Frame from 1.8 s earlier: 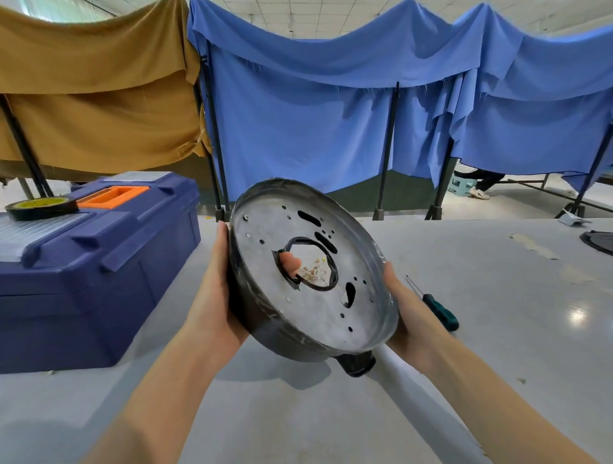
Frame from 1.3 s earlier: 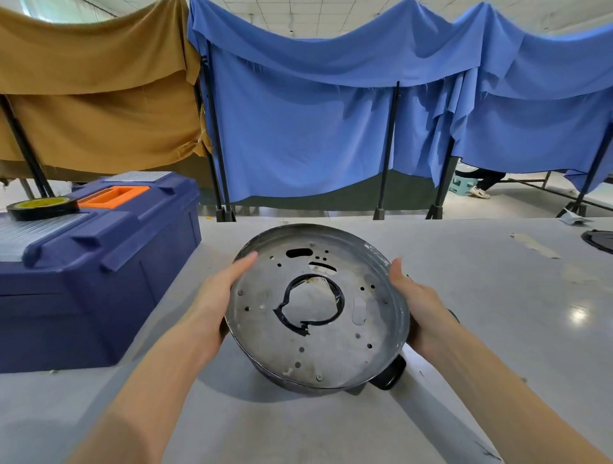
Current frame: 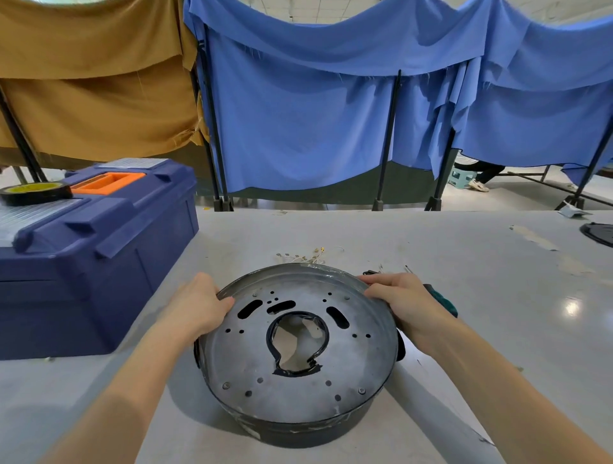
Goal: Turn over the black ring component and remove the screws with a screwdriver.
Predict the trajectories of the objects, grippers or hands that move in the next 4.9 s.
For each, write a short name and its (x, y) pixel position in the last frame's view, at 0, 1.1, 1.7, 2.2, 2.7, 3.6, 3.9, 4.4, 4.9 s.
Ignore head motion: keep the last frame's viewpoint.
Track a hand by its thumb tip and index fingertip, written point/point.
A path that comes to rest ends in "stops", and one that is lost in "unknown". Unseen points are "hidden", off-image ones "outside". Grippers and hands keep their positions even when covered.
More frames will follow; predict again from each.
teal-handled screwdriver: (435, 295) (425, 288) (368, 249) (371, 245) (380, 245) (371, 248) (371, 249) (364, 246) (339, 235)
left hand: (229, 297)/(213, 311) (327, 337)/(325, 295) (329, 337)/(327, 296) (333, 341)/(327, 299) (341, 349)/(317, 312) (343, 318)/(328, 299) (343, 318)/(328, 298) (343, 318)/(328, 297) (340, 279)/(326, 259)
right hand: (365, 297)/(350, 287) (429, 306)/(424, 283) (376, 249)/(374, 246) (377, 222)/(375, 229) (386, 196)/(382, 220) (380, 198)/(370, 233) (381, 199)/(372, 235) (368, 201)/(364, 239) (321, 193)/(337, 225)

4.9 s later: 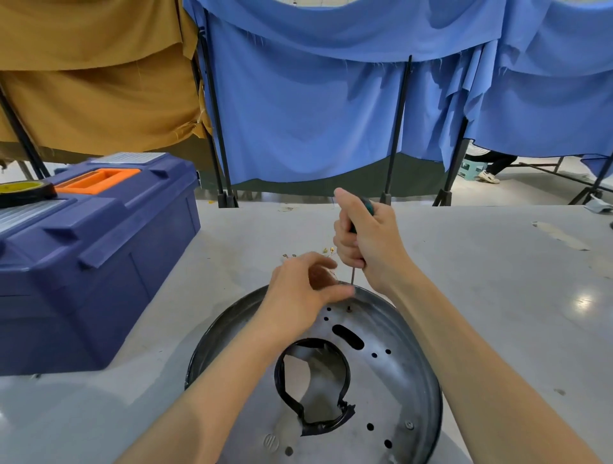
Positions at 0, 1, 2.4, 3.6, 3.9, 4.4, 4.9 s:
left hand: (356, 290)/(339, 265) (354, 255)/(367, 254) (355, 243)/(365, 237) (366, 255)/(350, 259) (359, 246)/(366, 249) (367, 246)/(358, 248) (366, 251)/(346, 260)
right hand: (334, 192)/(353, 229) (338, 199)/(333, 212) (364, 200)/(345, 200) (322, 217)/(328, 200) (342, 214)/(356, 179) (358, 223)/(349, 198) (337, 220)/(341, 184)

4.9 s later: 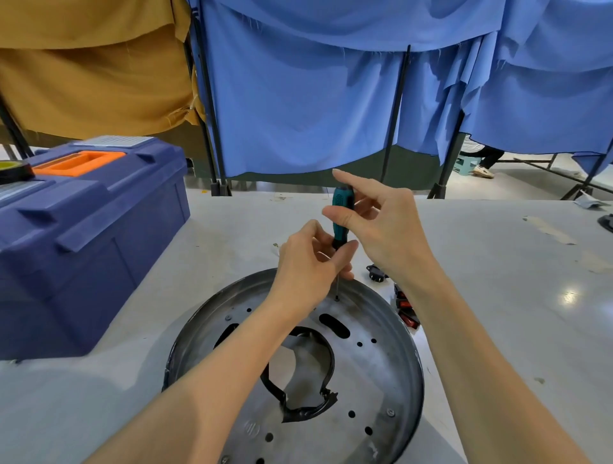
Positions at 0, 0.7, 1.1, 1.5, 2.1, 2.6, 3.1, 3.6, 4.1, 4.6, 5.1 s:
left hand: (355, 240)/(335, 248) (347, 234)/(350, 239) (353, 235)/(340, 241) (357, 242)/(337, 249) (351, 236)/(345, 241) (351, 231)/(344, 236) (347, 235)/(350, 235) (350, 231)/(351, 235) (349, 234)/(351, 240) (352, 234)/(348, 235) (343, 233)/(351, 244)
right hand: (325, 207)/(331, 170) (357, 210)/(336, 182) (331, 203)/(327, 172) (327, 205)/(327, 177) (338, 205)/(329, 172) (341, 209)/(323, 175) (348, 205)/(331, 179) (351, 206)/(330, 181) (349, 198)/(334, 185) (329, 201)/(319, 187) (331, 203)/(330, 183)

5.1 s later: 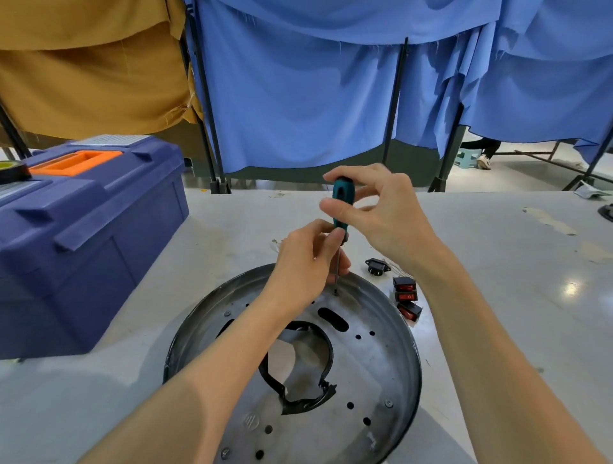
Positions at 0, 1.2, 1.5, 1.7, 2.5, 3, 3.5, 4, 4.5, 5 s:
left hand: (340, 227)/(348, 239) (346, 229)/(350, 234) (349, 228)/(339, 234) (348, 229)/(346, 236) (345, 228)/(348, 234) (352, 232)/(345, 235) (343, 229)/(347, 239) (350, 228)/(343, 239) (357, 234)/(335, 243) (350, 229)/(339, 239)
right hand: (326, 197)/(325, 177) (350, 199)/(331, 173) (329, 205)/(318, 170) (336, 198)/(321, 181) (350, 193)/(330, 179) (330, 196)/(320, 182) (327, 195)/(324, 178) (321, 200)/(320, 177) (327, 207)/(321, 175) (339, 202)/(329, 172)

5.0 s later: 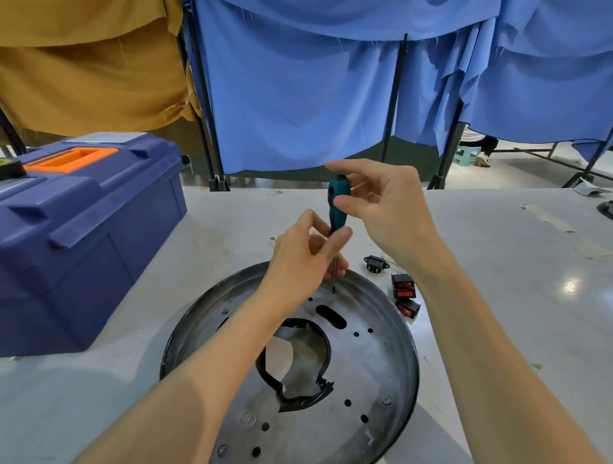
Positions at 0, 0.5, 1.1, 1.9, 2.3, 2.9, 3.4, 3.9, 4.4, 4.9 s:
left hand: (347, 226)/(337, 237) (339, 224)/(347, 230) (349, 227)/(338, 235) (348, 228)/(341, 234) (347, 224)/(342, 233) (345, 224)/(340, 236) (344, 227)/(345, 234) (345, 223)/(343, 230) (359, 232)/(340, 235) (349, 226)/(342, 232)
right hand: (337, 199)/(326, 168) (346, 199)/(328, 176) (320, 195)/(317, 177) (325, 194)/(318, 177) (322, 195)/(317, 178) (337, 192)/(331, 166) (350, 196)/(332, 175) (328, 191)/(323, 174) (319, 193)/(325, 177) (332, 196)/(330, 167)

